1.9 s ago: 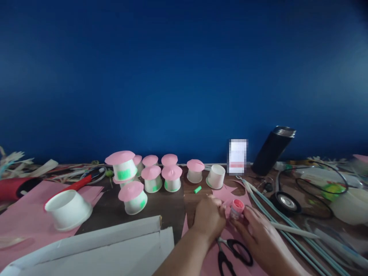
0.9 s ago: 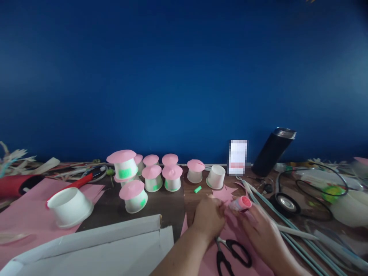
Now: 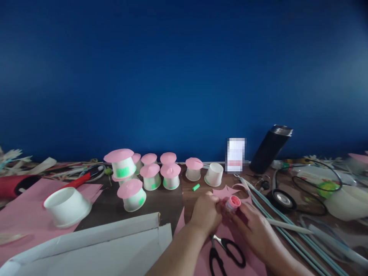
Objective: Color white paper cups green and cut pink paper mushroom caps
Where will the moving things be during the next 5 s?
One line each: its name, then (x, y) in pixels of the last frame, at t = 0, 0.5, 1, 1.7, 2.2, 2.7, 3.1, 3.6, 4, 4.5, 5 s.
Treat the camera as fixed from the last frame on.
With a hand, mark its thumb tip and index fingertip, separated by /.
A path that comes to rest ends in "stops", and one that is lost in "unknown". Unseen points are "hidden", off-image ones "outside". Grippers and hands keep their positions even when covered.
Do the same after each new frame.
glue stick with pink base: (232, 204) (238, 207) (229, 209) (247, 208) (236, 210) (248, 209) (237, 214) (250, 210) (238, 207) (243, 205) (235, 210)
left hand: (220, 201)/(221, 213) (219, 202)/(219, 213) (222, 202)/(220, 213) (218, 203)/(217, 214) (231, 208)/(224, 220) (220, 208)/(219, 217) (223, 210)/(223, 219) (222, 208)/(219, 218) (222, 203)/(219, 212) stops
right hand: (229, 210)/(228, 209) (233, 215)/(231, 207) (229, 217)/(227, 214) (242, 215)/(239, 207) (235, 217)/(233, 216) (243, 217)/(243, 215) (234, 220)/(234, 221) (245, 216)/(243, 207) (235, 210)/(234, 203) (240, 212)/(238, 201) (234, 216)/(232, 209)

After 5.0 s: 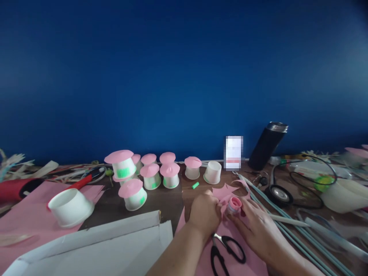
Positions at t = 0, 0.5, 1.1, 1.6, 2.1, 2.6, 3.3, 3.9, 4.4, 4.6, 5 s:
glue stick with pink base: (233, 205) (238, 209) (238, 209) (243, 204) (244, 202) (236, 201) (236, 201) (238, 205) (239, 209) (243, 205) (235, 203)
right hand: (232, 212)/(230, 205) (233, 215)/(232, 212) (236, 215)/(234, 208) (240, 209)/(240, 202) (239, 208)/(238, 201) (235, 207)/(234, 203) (234, 207)/(234, 202) (235, 210)/(235, 205) (236, 216)/(237, 212) (237, 210)/(236, 205) (231, 209)/(233, 207)

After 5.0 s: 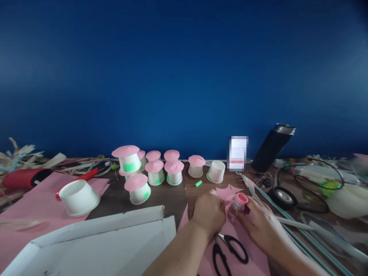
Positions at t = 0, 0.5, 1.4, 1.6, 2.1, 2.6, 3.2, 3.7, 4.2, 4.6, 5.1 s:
glue stick with pink base: (239, 202) (240, 205) (246, 206) (238, 208) (241, 210) (242, 210) (241, 206) (253, 207) (242, 210) (247, 210) (238, 209)
right hand: (235, 208)/(237, 207) (236, 211)/(235, 206) (241, 212)/(242, 209) (236, 215)/(236, 212) (238, 217)/(241, 218) (239, 216)/(241, 218) (237, 211)/(234, 208) (248, 212)/(244, 207) (237, 214)/(236, 211) (244, 216)/(245, 216) (233, 214)/(235, 214)

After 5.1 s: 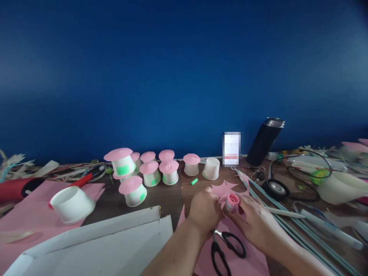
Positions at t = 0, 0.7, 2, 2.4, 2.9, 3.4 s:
glue stick with pink base: (232, 203) (232, 196) (260, 191) (258, 192) (255, 197) (240, 208)
right hand: (227, 208)/(230, 208) (229, 202)/(232, 202) (261, 192)/(255, 187) (259, 187)/(259, 189) (245, 200)/(246, 196) (236, 212)/(230, 205)

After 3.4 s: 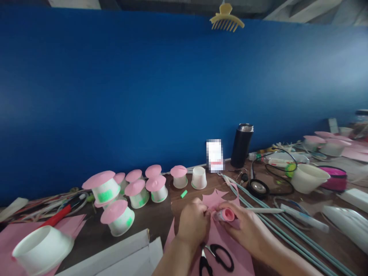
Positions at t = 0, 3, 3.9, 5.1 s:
glue stick with pink base: (225, 215) (284, 224) (291, 220) (291, 220)
pink paper circle: (213, 212) (217, 215) (226, 199) (227, 198)
left hand: (209, 210)/(208, 221) (209, 212)/(209, 221) (211, 205)/(210, 186) (218, 203)/(219, 212)
right hand: (224, 220)/(217, 213) (262, 192)/(261, 194) (227, 203)/(233, 214) (229, 201)/(234, 211)

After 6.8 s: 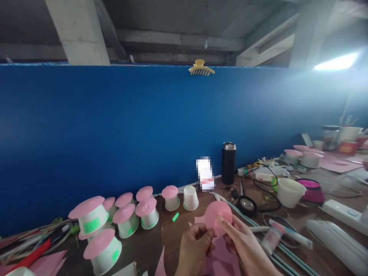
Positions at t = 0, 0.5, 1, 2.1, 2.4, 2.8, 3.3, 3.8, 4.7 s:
pink paper circle: (218, 217) (219, 221) (217, 224) (219, 224) (216, 225) stops
right hand: (217, 217)/(220, 224) (216, 218)/(217, 222) (214, 222)/(213, 224) (216, 221)/(215, 223) (215, 223)/(214, 223) (212, 224)/(212, 223) (216, 222)/(213, 221) (216, 218)/(214, 223) (212, 225)/(213, 227)

